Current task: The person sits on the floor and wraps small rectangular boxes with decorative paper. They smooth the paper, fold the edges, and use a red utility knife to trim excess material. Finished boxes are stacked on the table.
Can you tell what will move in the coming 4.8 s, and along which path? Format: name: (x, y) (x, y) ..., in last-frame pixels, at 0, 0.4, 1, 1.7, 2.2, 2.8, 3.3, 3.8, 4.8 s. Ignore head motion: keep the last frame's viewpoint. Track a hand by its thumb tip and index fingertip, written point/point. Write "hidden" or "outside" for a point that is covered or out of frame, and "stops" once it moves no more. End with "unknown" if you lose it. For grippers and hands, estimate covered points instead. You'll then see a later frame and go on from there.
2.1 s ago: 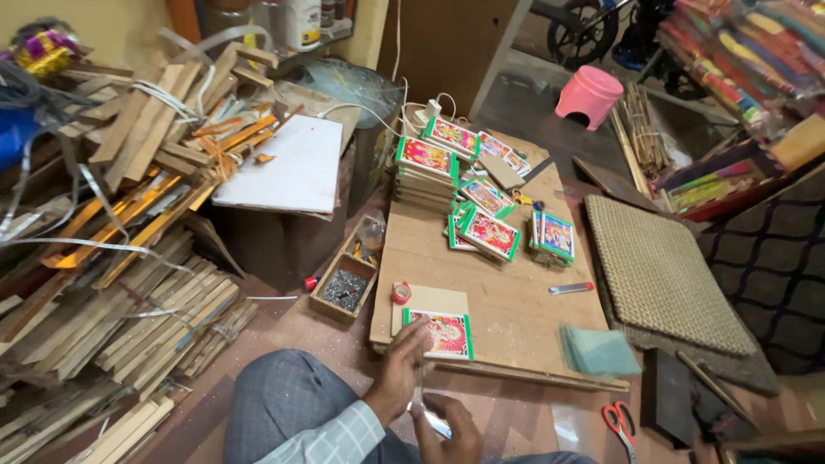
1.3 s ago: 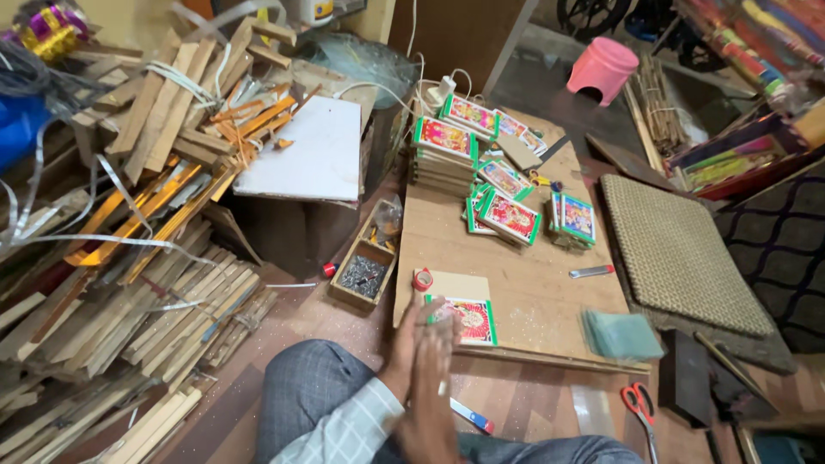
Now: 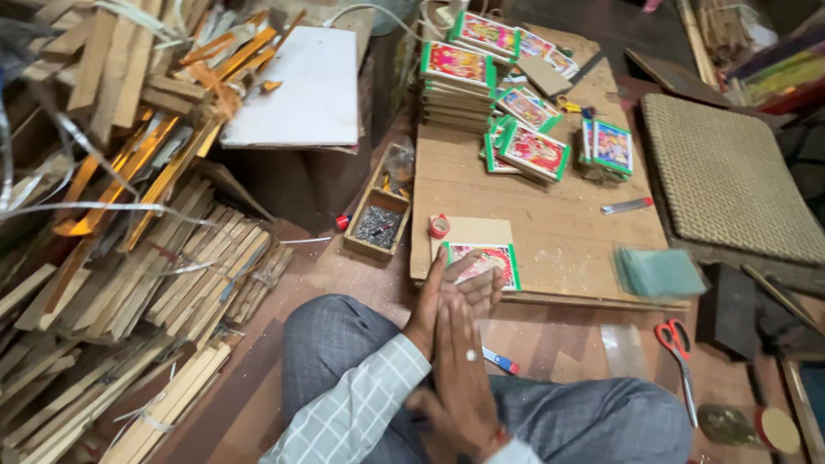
clear plastic sheet: (472, 299) hidden hidden hidden (464, 304) hidden hidden (454, 313) hidden
left hand: (439, 254)/(479, 256) (434, 258)/(474, 254) (432, 264)/(471, 256) (420, 260)/(459, 258) (426, 249)/(457, 243) (448, 274)/(485, 266) (442, 267)/(482, 263) (430, 259)/(463, 259) (451, 274)/(482, 264)
right hand: (408, 394)/(450, 311) (429, 272)/(466, 225) (433, 265)/(470, 222) (401, 339)/(449, 276) (492, 341)/(487, 329) (446, 259)/(472, 218) (430, 334)/(468, 284) (391, 403)/(441, 322) (461, 243)/(496, 209)

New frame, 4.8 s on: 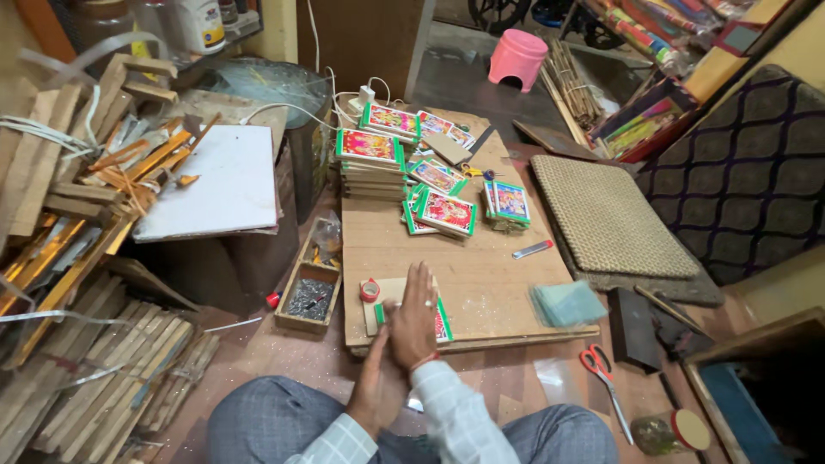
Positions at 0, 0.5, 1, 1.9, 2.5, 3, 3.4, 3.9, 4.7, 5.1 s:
left hand: (381, 334)/(411, 319) (384, 336)/(414, 324) (376, 322)/(410, 317) (344, 304)/(376, 287) (377, 325)/(409, 316) (361, 315)/(396, 309) (374, 330)/(405, 317) (382, 330)/(411, 319) (383, 326)/(413, 315) (355, 315)/(386, 312)
right hand: (388, 301)/(416, 265) (392, 321)/(414, 285) (382, 381)/(398, 332) (426, 387)/(420, 376) (382, 346)/(408, 306) (381, 355)/(402, 317) (371, 314)/(400, 272) (386, 337)/(410, 305) (388, 333)/(414, 295) (375, 377)/(398, 336)

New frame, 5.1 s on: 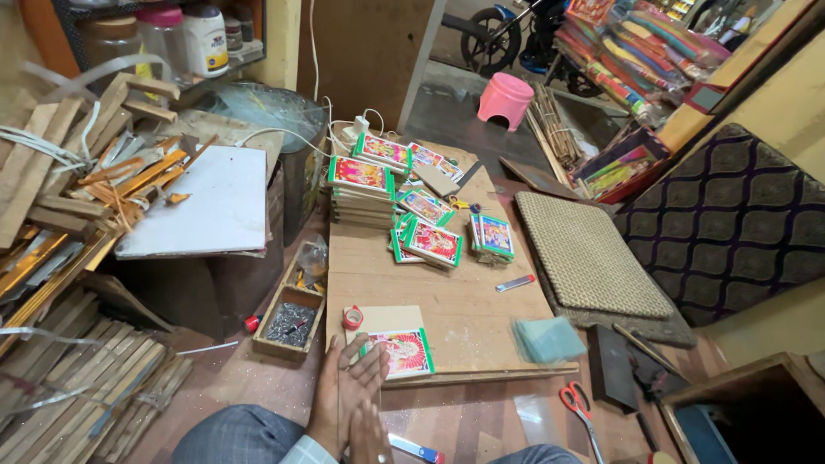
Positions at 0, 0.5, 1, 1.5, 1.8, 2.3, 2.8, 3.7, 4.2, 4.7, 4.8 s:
left hand: (333, 343)/(365, 341) (334, 341)/(366, 339) (361, 363)/(388, 348) (354, 352)/(385, 349) (353, 363)/(384, 350) (330, 337)/(369, 328) (349, 343)/(368, 332) (360, 352)/(387, 343) (341, 346)/(369, 343) (357, 352)/(385, 339) (346, 347)/(375, 339)
right hand: (349, 409)/(375, 367) (350, 404)/(373, 362) (365, 355)/(386, 308) (353, 400)/(374, 356) (361, 360)/(385, 315) (386, 415)/(385, 408) (346, 397)/(353, 372) (363, 373)/(389, 338) (363, 372)/(389, 345) (363, 358)/(383, 321) (355, 374)/(370, 341)

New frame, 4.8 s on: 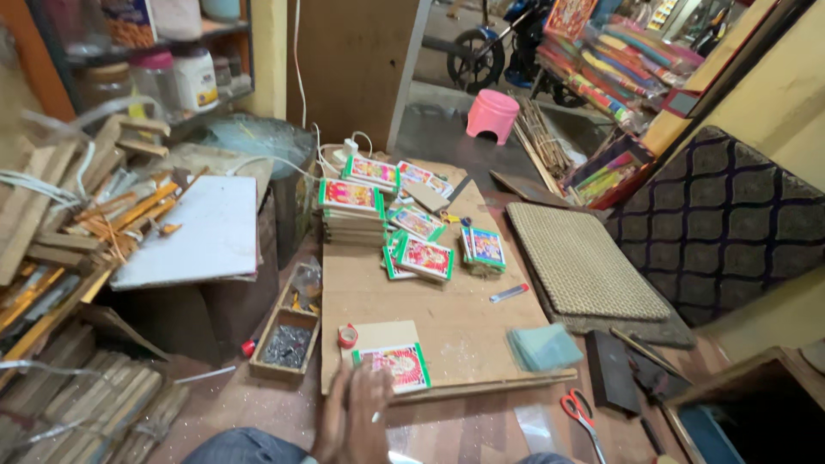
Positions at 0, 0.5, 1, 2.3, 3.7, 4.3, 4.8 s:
clear plastic sheet: (358, 411) (357, 412) (410, 407) (385, 379) (385, 366) stops
red tape roll: (347, 336) (347, 336) (347, 336) (347, 336) (347, 336) (341, 332) (391, 409)
left hand: (342, 366)/(371, 356) (329, 364)/(361, 356) (389, 415)/(378, 385) (354, 408)/(352, 386) (358, 392)/(355, 377) (335, 348)/(337, 338) (372, 423)/(374, 413)
right hand: (352, 394)/(366, 359) (371, 429)/(369, 411) (454, 414)/(456, 400) (410, 402)/(412, 386) (409, 390)/(414, 375) (406, 392)/(411, 374) (422, 403)/(399, 401)

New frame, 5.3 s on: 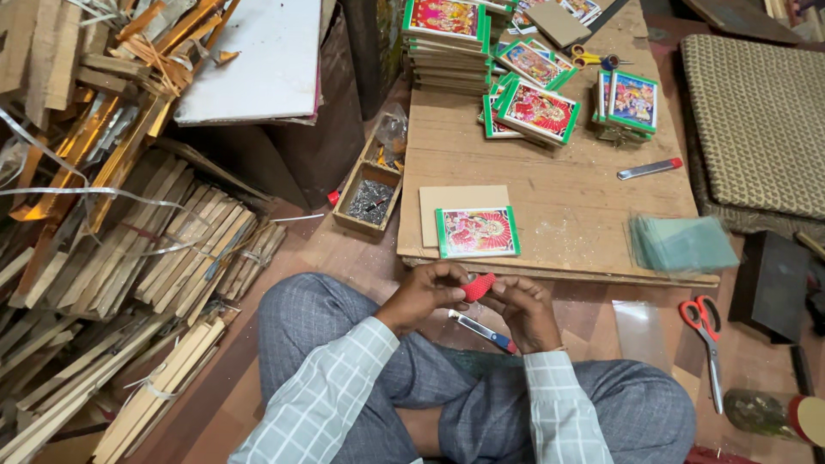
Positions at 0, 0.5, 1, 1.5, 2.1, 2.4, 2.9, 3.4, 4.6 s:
red tape roll: (477, 287) (466, 288) (423, 276) (424, 277) (426, 279) (426, 280) (429, 279) (429, 277) (435, 271)
left hand: (462, 293)/(465, 283) (473, 298)/(458, 301) (444, 274)/(422, 278) (442, 271)/(436, 271) stops
right hand: (503, 286)/(496, 284) (485, 290)/(484, 288) (519, 270)/(520, 272) (524, 268)/(525, 270) (525, 266)/(526, 270) (526, 267)/(526, 270) (526, 268)/(527, 269) (525, 267)/(526, 269) (538, 266)/(531, 260)

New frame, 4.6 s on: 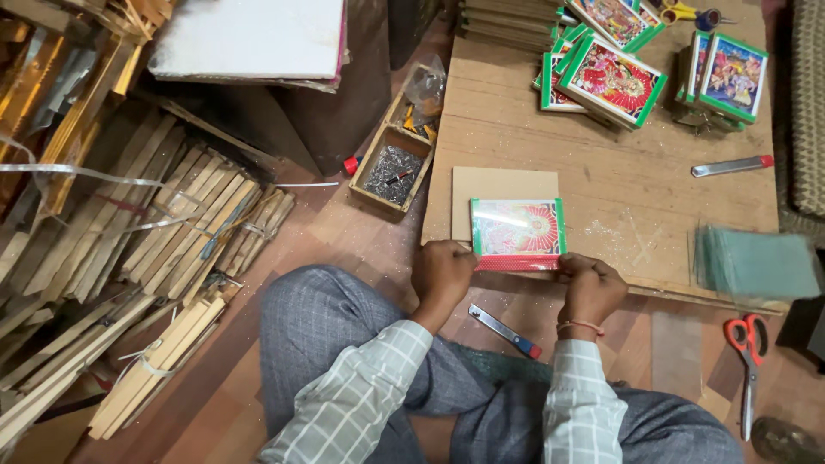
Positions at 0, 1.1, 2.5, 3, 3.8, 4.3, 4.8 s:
clear plastic sheet: (517, 231) (517, 231) (517, 231) (517, 231) (517, 231) (553, 221) (536, 229)
green-edged box with red deity picture: (517, 231) (517, 231) (517, 231) (517, 231) (517, 231) (552, 223) (536, 229)
red tape roll: (460, 256) hidden (464, 277) (464, 277) (464, 277) (507, 287) (571, 310)
left hand: (474, 256)/(467, 256) (474, 250)/(474, 251) (499, 254)/(499, 221) (497, 256)/(500, 220) (482, 256)/(495, 225) (521, 267)/(511, 224) (524, 238)/(501, 174)
right hand: (576, 262)/(569, 255) (552, 275)/(555, 250) (537, 253)/(550, 231) (540, 253)/(550, 232) (566, 254)/(548, 231) (600, 247)/(616, 219) (561, 263)/(560, 255)

